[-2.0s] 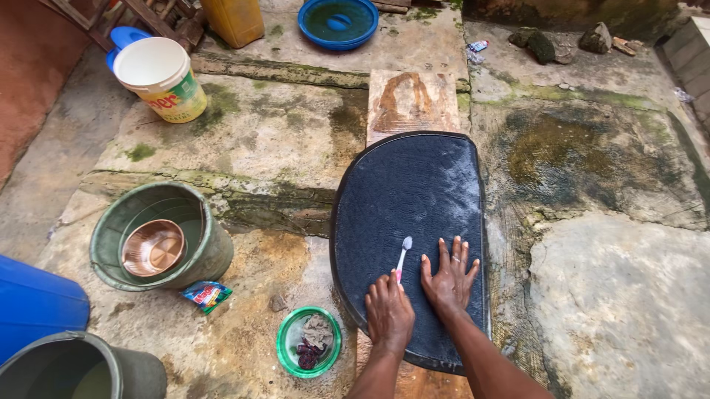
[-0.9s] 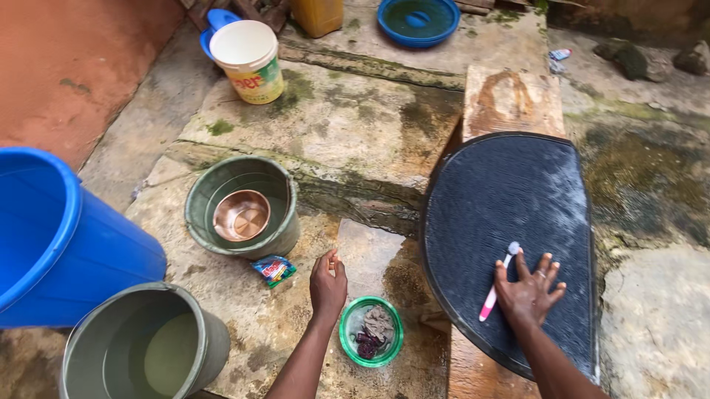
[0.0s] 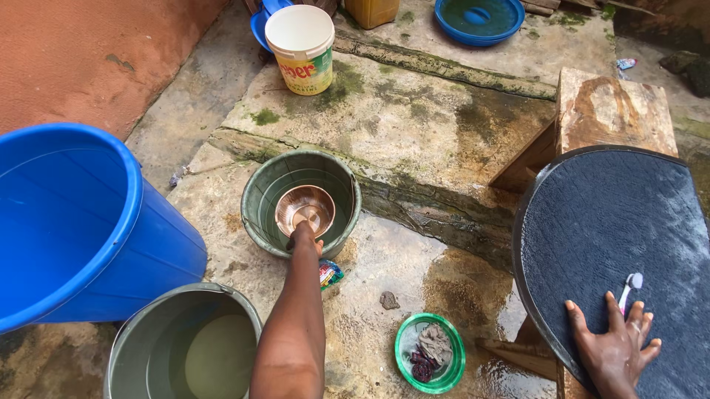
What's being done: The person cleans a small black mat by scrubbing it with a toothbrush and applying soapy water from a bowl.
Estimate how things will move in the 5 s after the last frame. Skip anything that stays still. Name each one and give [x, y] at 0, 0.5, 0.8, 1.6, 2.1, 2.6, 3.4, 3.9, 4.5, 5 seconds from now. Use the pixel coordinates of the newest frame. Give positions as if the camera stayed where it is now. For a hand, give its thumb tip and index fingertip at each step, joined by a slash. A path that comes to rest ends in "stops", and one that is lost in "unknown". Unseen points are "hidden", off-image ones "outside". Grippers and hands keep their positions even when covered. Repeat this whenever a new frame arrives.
pink and white toothbrush: [622, 304] [622, 304] [622, 304] [622, 304] [622, 304] [622, 304] [622, 304] [622, 304] [622, 304] [603, 297]
copper-colored bowl: [305, 211] [290, 205] [304, 205] [555, 326] [567, 298] [590, 182] [327, 220] stops
left hand: [304, 223]/[291, 249] [299, 218]/[288, 217] [283, 226]/[284, 230] [545, 351]/[533, 355] [592, 331]/[572, 334] [644, 216]/[613, 201] [481, 253]/[468, 249] [641, 326]/[623, 304] [637, 334]/[621, 312] [630, 324]/[623, 308]
right hand: [571, 307]/[611, 300] [569, 303]/[607, 296] [571, 308]/[610, 298] [632, 308]/[664, 290] [630, 301]/[654, 285] [631, 304]/[656, 287] [631, 302]/[666, 290] [647, 304]/[647, 291] [654, 375]/[674, 352] [654, 374]/[675, 357]

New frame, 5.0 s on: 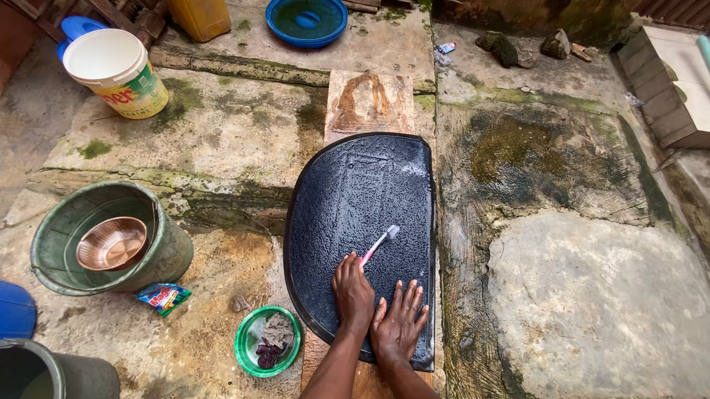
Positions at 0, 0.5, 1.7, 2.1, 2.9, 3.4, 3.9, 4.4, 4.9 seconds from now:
pink and white toothbrush: [372, 250] [343, 243] [368, 225] [377, 220] [367, 182] [367, 160] [394, 150] [362, 169] [340, 203]
left hand: [360, 267]/[358, 256] [364, 266]/[345, 250] [367, 247]/[359, 228] [363, 234]/[358, 216] [358, 194]/[354, 179] [365, 178]/[354, 157] [395, 169]/[385, 163] [359, 176]/[359, 189] [328, 220]/[338, 204]

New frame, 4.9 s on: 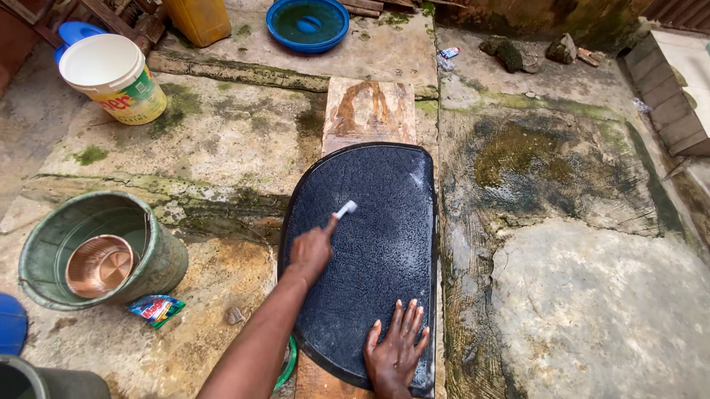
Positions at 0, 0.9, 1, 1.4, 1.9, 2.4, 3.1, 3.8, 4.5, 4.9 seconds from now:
pink and white toothbrush: [337, 217] [323, 258] [342, 296] [335, 329] [321, 352] [341, 371] [411, 397] [376, 390] [359, 388] [385, 393]
left hand: [325, 234]/[336, 217] [301, 281]/[322, 259] [305, 316]/[333, 294] [300, 359]/[325, 326] [298, 383]/[315, 351] outside/[334, 376] outside outside/[371, 392] outside/[350, 387] outside/[375, 387]
right hand: [379, 322]/[404, 304] [382, 324]/[406, 299] [383, 323]/[405, 297] [384, 323]/[402, 297] [383, 327]/[400, 300] [393, 357]/[397, 322] [418, 357]/[403, 325] [420, 354]/[402, 326] [399, 392]/[398, 329] [385, 393]/[395, 323]

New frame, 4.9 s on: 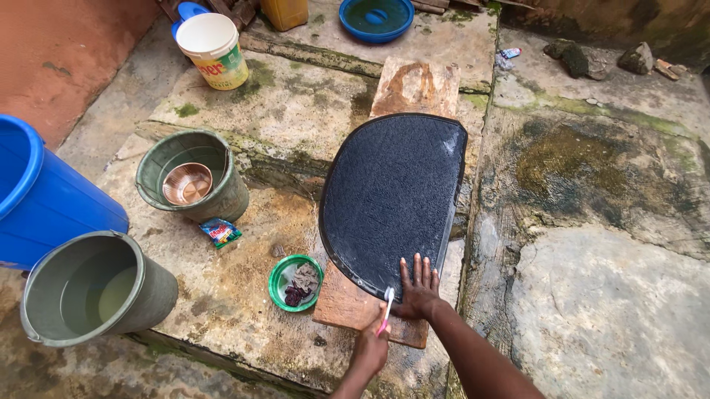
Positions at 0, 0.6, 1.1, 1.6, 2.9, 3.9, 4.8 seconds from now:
pink and white toothbrush: [386, 314] [357, 264] [341, 272] [376, 290] [360, 276] [379, 311] [412, 311]
black semicircular mat: [392, 204] [392, 204] [392, 204] [392, 204] [378, 209] [378, 217] [374, 216]
left hand: [381, 328]/[379, 308] [356, 281]/[354, 271] [333, 285]/[333, 284] [364, 300]/[369, 293] [363, 293]/[356, 281] [379, 332]/[369, 307] [408, 333]/[406, 314]
right hand: [385, 307]/[404, 258] [378, 316]/[405, 263] [374, 317]/[403, 261] [374, 317]/[403, 261] [402, 276]/[404, 264] [415, 300]/[437, 277] [418, 322]/[425, 288]

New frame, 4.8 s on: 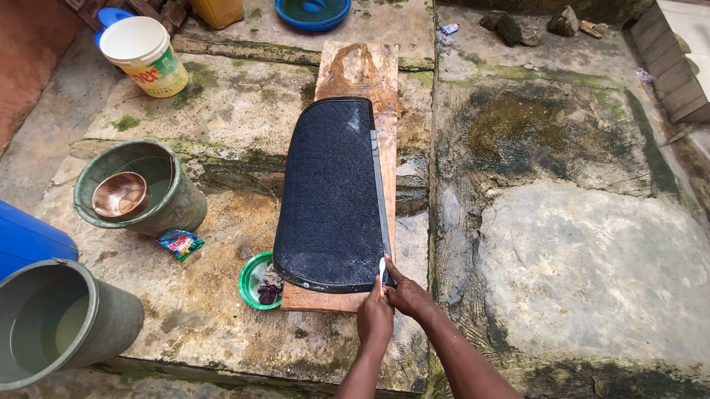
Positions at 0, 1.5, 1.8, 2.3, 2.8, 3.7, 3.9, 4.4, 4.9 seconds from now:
pink and white toothbrush: [380, 278] [334, 291] [323, 294] [385, 293] [364, 287] [337, 271] [367, 267] [385, 260] [373, 241]
left hand: [379, 300]/[375, 283] [338, 314]/[331, 297] [328, 317]/[323, 300] [381, 315]/[374, 294] [364, 308]/[357, 290] [341, 290]/[336, 276] [370, 285]/[363, 268] [384, 277]/[383, 266] [371, 257]/[370, 246]

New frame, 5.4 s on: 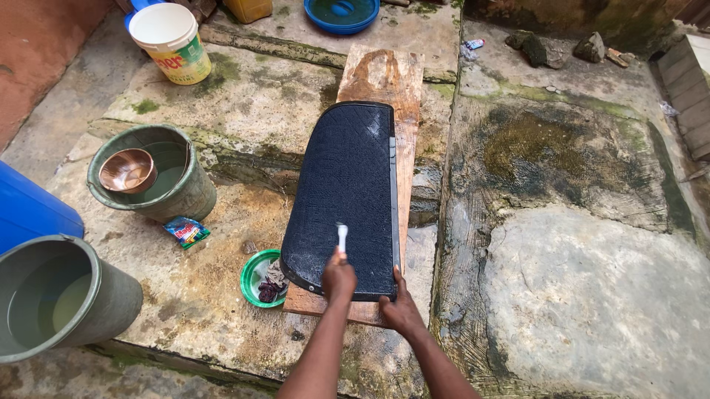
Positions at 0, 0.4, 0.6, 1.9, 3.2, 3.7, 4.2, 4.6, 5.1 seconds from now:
pink and white toothbrush: [342, 247] [338, 246] [376, 263] [351, 241] [336, 240] [377, 226] [345, 222] [357, 231] [352, 232]
left hand: [339, 261]/[337, 252] [341, 262]/[341, 254] [363, 271]/[365, 263] [347, 255]/[346, 245] [342, 252]/[339, 239] [370, 234]/[365, 221] [350, 235]/[350, 227] [356, 241]/[354, 235] [353, 241]/[354, 235]
right hand: [379, 295]/[399, 265] [348, 315]/[388, 271] [346, 318]/[377, 273] [341, 315]/[386, 271] [347, 310]/[380, 277] [349, 309]/[369, 277] [341, 313]/[393, 271] stops

